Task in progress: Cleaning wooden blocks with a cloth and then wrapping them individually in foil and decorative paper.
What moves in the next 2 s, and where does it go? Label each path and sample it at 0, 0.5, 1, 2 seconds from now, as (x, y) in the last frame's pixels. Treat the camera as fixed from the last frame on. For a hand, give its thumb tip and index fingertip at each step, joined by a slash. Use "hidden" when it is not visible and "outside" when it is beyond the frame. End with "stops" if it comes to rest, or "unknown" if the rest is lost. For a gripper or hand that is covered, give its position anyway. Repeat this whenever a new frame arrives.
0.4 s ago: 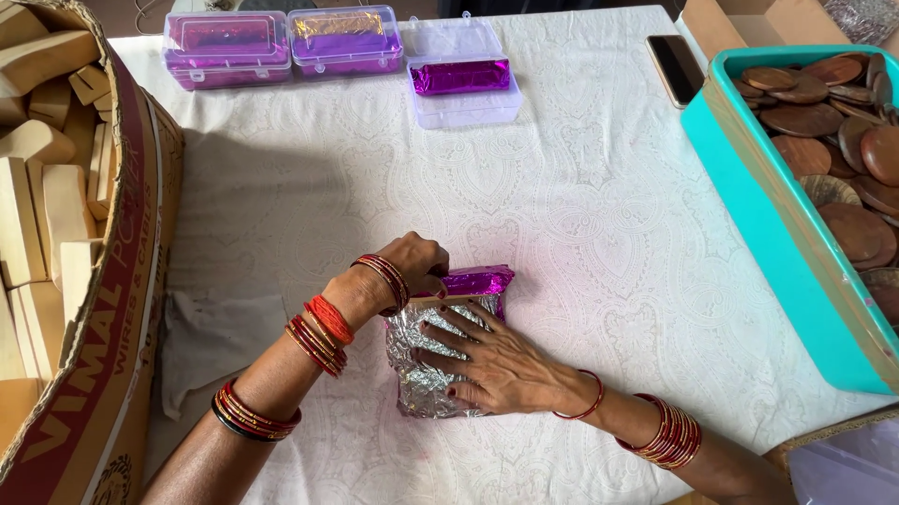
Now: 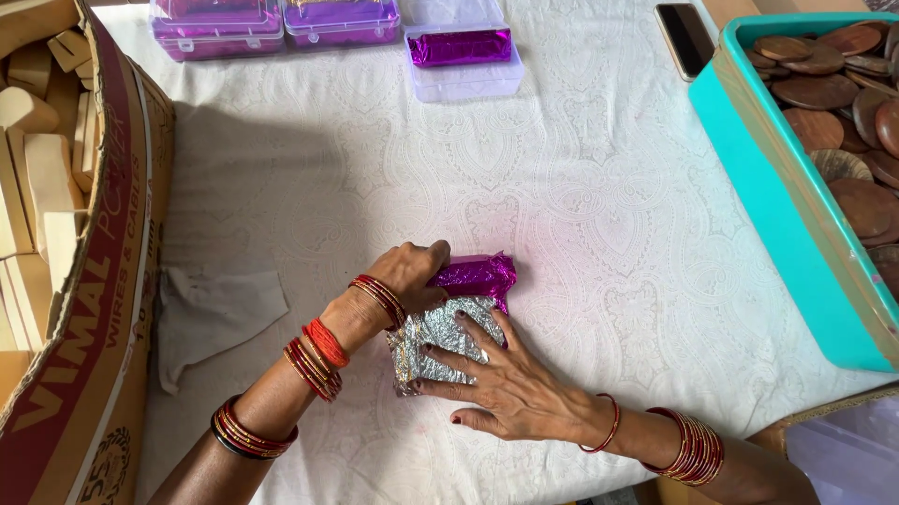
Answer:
right hand: (451, 425)/(419, 391) (471, 412)/(458, 355) (445, 413)/(410, 375) (479, 290)/(460, 262)

